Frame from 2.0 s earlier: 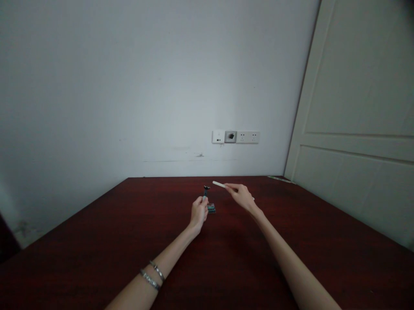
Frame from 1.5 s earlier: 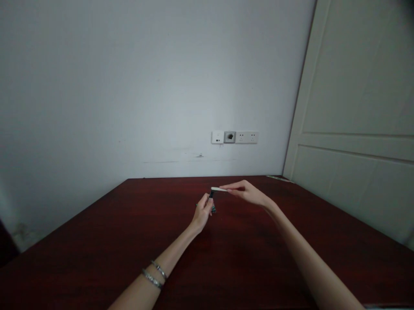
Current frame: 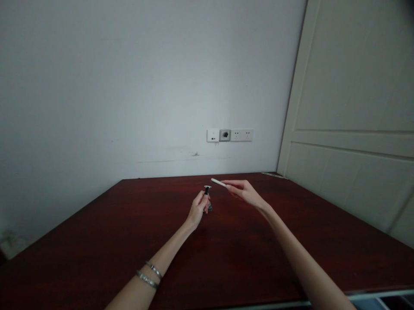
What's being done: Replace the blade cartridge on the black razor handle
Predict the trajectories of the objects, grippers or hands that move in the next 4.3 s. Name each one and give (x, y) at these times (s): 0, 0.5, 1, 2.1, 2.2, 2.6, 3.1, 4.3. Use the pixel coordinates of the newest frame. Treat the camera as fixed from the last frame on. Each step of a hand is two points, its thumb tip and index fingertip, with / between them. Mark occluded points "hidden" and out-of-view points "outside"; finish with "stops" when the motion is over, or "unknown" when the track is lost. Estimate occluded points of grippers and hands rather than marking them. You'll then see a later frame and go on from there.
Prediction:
white toothbrush: (229, 188) (219, 210) (216, 220) (220, 201) (222, 204) (220, 204) (218, 201) (221, 195)
right hand: (226, 188)/(220, 187) (213, 197)/(215, 204) (210, 204)/(210, 211) (216, 194)/(213, 200) (216, 193)/(214, 200) (215, 195)/(213, 202) (213, 194)/(210, 200) (217, 189)/(214, 182)

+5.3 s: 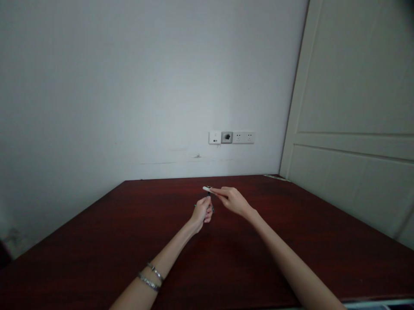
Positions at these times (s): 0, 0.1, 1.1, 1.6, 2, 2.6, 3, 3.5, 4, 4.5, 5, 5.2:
black and silver razor handle: (208, 197) (208, 197) (204, 194) (204, 195) (204, 195) (204, 195) (203, 195) (203, 194) (196, 192) (196, 192) (202, 196) (204, 197)
white toothbrush: (221, 195) (223, 196) (230, 191) (229, 202) (228, 201) (225, 190) (221, 190) (221, 185) (215, 191) (216, 193) (220, 192) (215, 196)
left hand: (211, 195)/(210, 204) (211, 195)/(209, 204) (207, 194)/(205, 202) (206, 196)/(210, 198) (206, 197)/(210, 199) (206, 196)/(209, 200) (205, 195)/(208, 199) (205, 195)/(208, 197) (202, 192)/(200, 197) (201, 192)/(200, 197) (202, 190)/(208, 198) (204, 191)/(208, 199)
right hand: (218, 194)/(211, 189) (220, 195)/(213, 189) (227, 190)/(221, 185) (225, 199)/(217, 197) (224, 198)/(217, 196) (222, 190)/(214, 188) (218, 189)/(209, 188) (219, 185)/(211, 183) (212, 187)/(210, 188) (214, 189)/(211, 190) (217, 188)/(213, 183) (213, 191)/(209, 185)

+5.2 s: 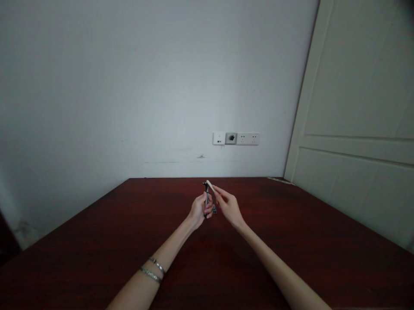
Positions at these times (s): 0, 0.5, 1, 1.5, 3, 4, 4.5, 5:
black and silver razor handle: (207, 197) (204, 196) (206, 196) (206, 196) (205, 194) (199, 192) stops
white toothbrush: (218, 197) (220, 194) (220, 191) (220, 194) (214, 220) (224, 219) stops
left hand: (207, 191)/(211, 200) (207, 191)/(208, 198) (209, 193)/(208, 201) (209, 194)/(209, 202) (210, 195)/(208, 200) (203, 188)/(203, 193) (205, 189)/(204, 194) (205, 191)/(205, 196)
right hand: (217, 192)/(213, 186) (219, 190)/(215, 184) (216, 190)/(212, 184) (217, 191)/(213, 185) (211, 202)/(209, 211) (222, 219)/(217, 220) (223, 219)/(216, 219) (212, 207)/(210, 208)

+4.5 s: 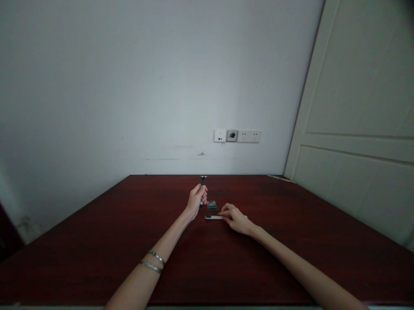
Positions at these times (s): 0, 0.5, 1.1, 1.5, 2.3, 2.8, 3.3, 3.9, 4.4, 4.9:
black and silver razor handle: (202, 189) (203, 191) (203, 193) (203, 192) (201, 190) (198, 189) (199, 189) (198, 191) (210, 197) (214, 198)
razor blade cartridge with green strip: (212, 206) (212, 206) (211, 205) (211, 204) (210, 192) (210, 192) (210, 191) (219, 181) (218, 182) (216, 184)
left hand: (206, 186)/(206, 191) (207, 188)/(207, 193) (207, 189)/(207, 194) (207, 189)/(207, 194) (210, 191)/(208, 191) (207, 189)/(205, 191) (208, 188)/(206, 190) (199, 185)/(202, 187) (216, 196)/(212, 196) (221, 200)/(216, 200)
right hand: (224, 216)/(217, 215) (213, 204)/(211, 204) (212, 205)/(210, 205) (211, 204)/(211, 205) (214, 192)/(213, 194) (216, 192)/(212, 189) (216, 194)/(210, 191) (223, 182)/(221, 180) (223, 182)/(221, 181) (220, 183)/(218, 182)

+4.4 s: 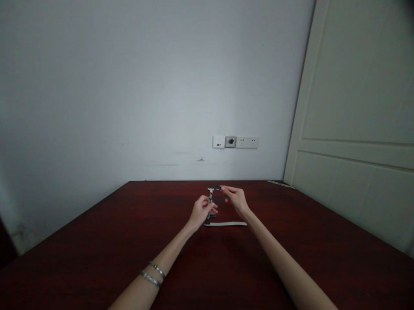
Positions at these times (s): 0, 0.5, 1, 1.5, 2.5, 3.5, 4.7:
razor blade cartridge with green strip: (217, 189) (215, 190) (214, 191) (214, 191) (215, 190) (214, 191) (206, 182)
left hand: (215, 202)/(211, 203) (221, 207)/(215, 206) (220, 206)/(215, 205) (220, 207)/(216, 206) (219, 206)/(214, 205) (218, 206)/(214, 206) (209, 195)/(211, 194)
right hand: (222, 188)/(220, 187) (220, 189)/(217, 188) (219, 190)/(216, 189) (219, 191)/(216, 191) (219, 191)/(216, 190) (219, 192)/(216, 192) (208, 204)/(207, 210)

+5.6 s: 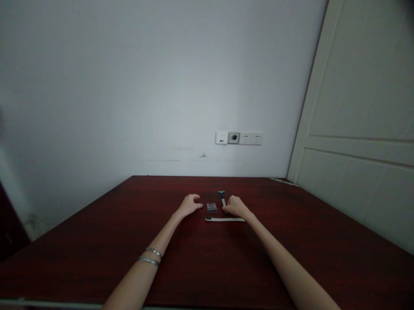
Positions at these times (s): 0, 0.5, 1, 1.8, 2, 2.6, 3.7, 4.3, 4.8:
razor blade cartridge with green strip: hidden (199, 205) (199, 205) (207, 199) (212, 200) (213, 202) (213, 195) (210, 196) (210, 197)
left hand: (201, 205)/(201, 198) (201, 209)/(201, 201) (201, 208)/(201, 200) (208, 204)/(208, 190) (212, 206)/(212, 190) (213, 208)/(214, 193) (211, 200)/(213, 196) (206, 198)/(209, 195) (206, 200)/(209, 197)
right hand: (224, 208)/(228, 211) (222, 210)/(226, 210) (221, 205)/(226, 209) (218, 198)/(216, 200) (216, 197)/(214, 199) (215, 198)/(215, 202) (217, 192)/(215, 194) (215, 194)/(214, 192) (215, 198)/(213, 200)

